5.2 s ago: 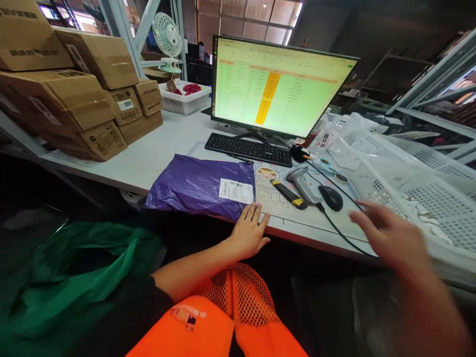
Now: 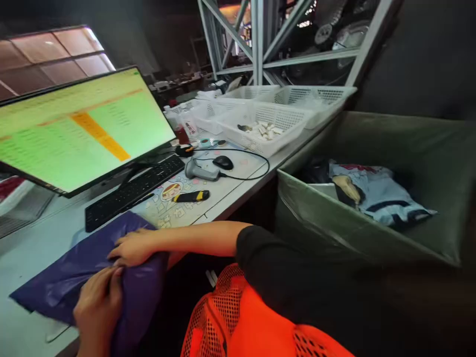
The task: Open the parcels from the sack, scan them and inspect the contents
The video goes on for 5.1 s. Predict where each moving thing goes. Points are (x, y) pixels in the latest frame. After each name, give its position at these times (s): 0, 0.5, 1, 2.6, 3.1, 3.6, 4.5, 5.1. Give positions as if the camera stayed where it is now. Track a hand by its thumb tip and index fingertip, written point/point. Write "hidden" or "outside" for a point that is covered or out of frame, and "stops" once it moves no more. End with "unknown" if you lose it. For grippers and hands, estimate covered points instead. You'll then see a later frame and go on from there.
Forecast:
purple plastic mailer: (100, 283) (124, 271) (145, 260) hidden hidden hidden hidden hidden
white and cream 'beauty' bag: hidden hidden (144, 269) (39, 330) (119, 258) (139, 255) (134, 262) (121, 257)

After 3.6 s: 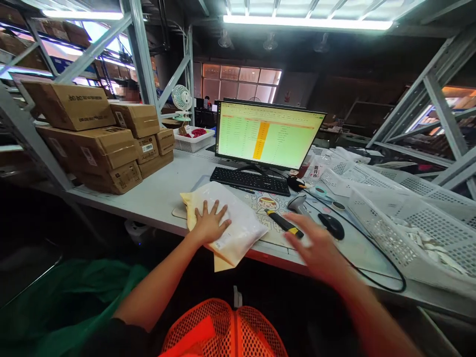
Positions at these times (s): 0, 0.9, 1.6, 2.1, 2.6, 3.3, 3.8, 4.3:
grey barcode scanner: (299, 206) (299, 206) (299, 206) (300, 209) (300, 205) (299, 198) (306, 196) (330, 192)
white and cream 'beauty' bag: (225, 222) (222, 224) (220, 214) (217, 209) (232, 204) (227, 219) (227, 222) (228, 179)
left hand: (229, 220)/(226, 206) (211, 206)/(204, 196) (245, 244)/(242, 222) (228, 219)/(238, 213) (203, 173)/(203, 175) (230, 225)/(226, 204) (203, 232)/(214, 218) (209, 175)/(207, 184)
right hand: (260, 230)/(256, 214) (228, 229)/(230, 211) (251, 213)/(248, 207) (296, 218)/(306, 213) unknown

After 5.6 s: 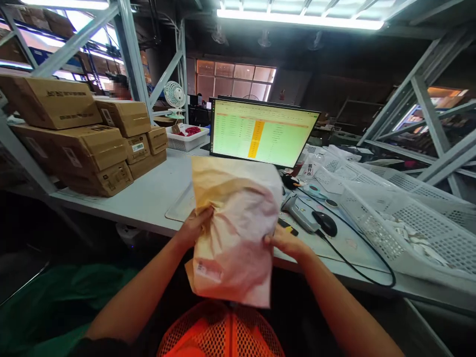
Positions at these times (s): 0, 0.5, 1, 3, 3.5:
left hand: (212, 209)/(214, 208) (219, 201)/(217, 209) (216, 204)/(212, 210) (241, 164)/(255, 169) (252, 174)/(265, 180)

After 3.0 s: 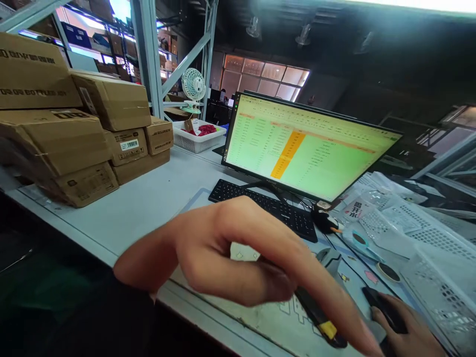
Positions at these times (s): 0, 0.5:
left hand: (295, 289)/(353, 344) (331, 345)/outside

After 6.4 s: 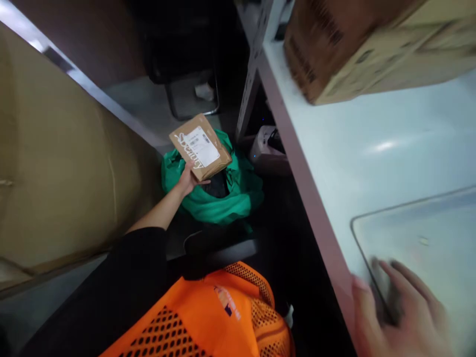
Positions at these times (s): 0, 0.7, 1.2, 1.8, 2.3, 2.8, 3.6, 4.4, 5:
small taped cardboard box with label: (199, 147) hidden outside hidden outside outside outside hidden hidden

